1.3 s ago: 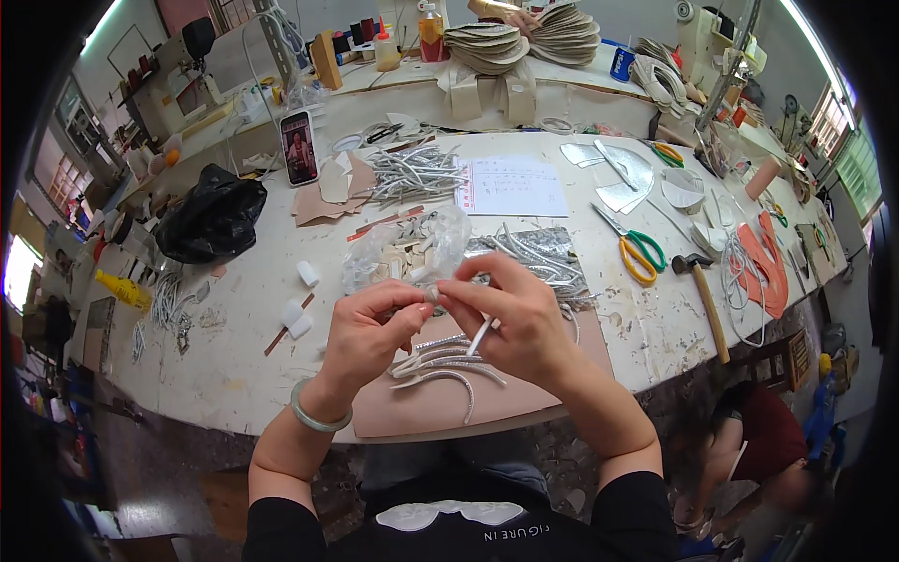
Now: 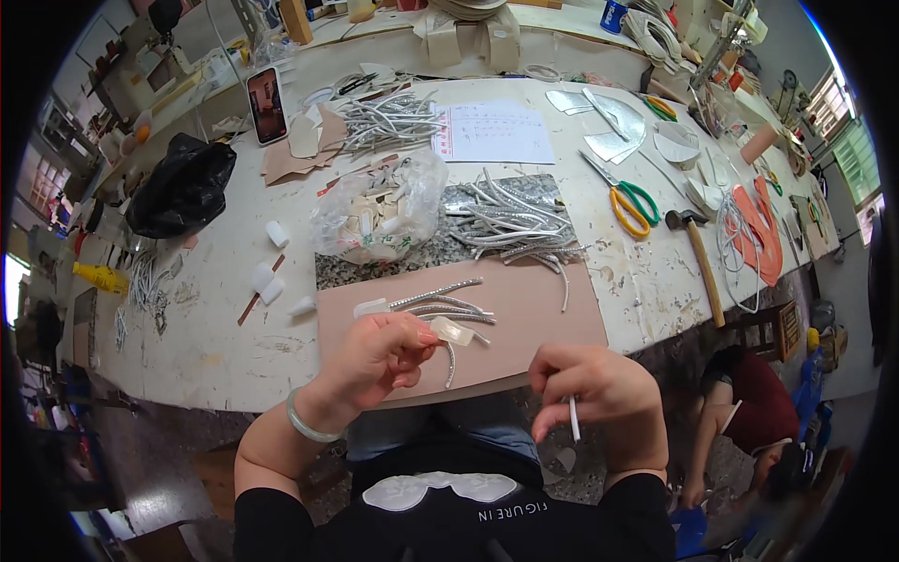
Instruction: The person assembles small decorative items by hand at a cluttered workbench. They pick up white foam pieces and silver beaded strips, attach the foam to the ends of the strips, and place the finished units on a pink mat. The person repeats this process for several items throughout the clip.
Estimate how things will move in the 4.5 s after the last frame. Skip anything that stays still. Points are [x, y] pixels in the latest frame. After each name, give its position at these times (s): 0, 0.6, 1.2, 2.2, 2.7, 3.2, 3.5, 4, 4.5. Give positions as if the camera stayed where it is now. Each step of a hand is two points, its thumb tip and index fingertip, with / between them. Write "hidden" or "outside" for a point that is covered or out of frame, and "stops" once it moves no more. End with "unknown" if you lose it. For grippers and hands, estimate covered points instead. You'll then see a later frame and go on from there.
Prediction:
silver beaded strip: [575, 416] [530, 379] [441, 353] [432, 354] [436, 363] [437, 370] [454, 361] [454, 375] [437, 352]
small beige foam tab: [451, 332] [450, 355] [405, 364] [408, 356] [411, 365] [418, 370] [414, 367] [419, 370] [405, 313]
left hand: [425, 332]/[434, 343] [429, 360]/[437, 331] [400, 369]/[403, 353] [398, 358]/[398, 346] [404, 364]/[403, 354] [407, 367]/[404, 359] [402, 364]/[406, 355] [339, 332]/[337, 308] [299, 315]/[301, 295]
right hand: [539, 416]/[531, 389] [466, 369]/[468, 311] [450, 358]/[447, 352] [438, 356]/[439, 352] [439, 361]/[442, 359] [442, 368]/[442, 365] [434, 376]/[439, 360] [440, 382]/[449, 376] [414, 333]/[412, 333]

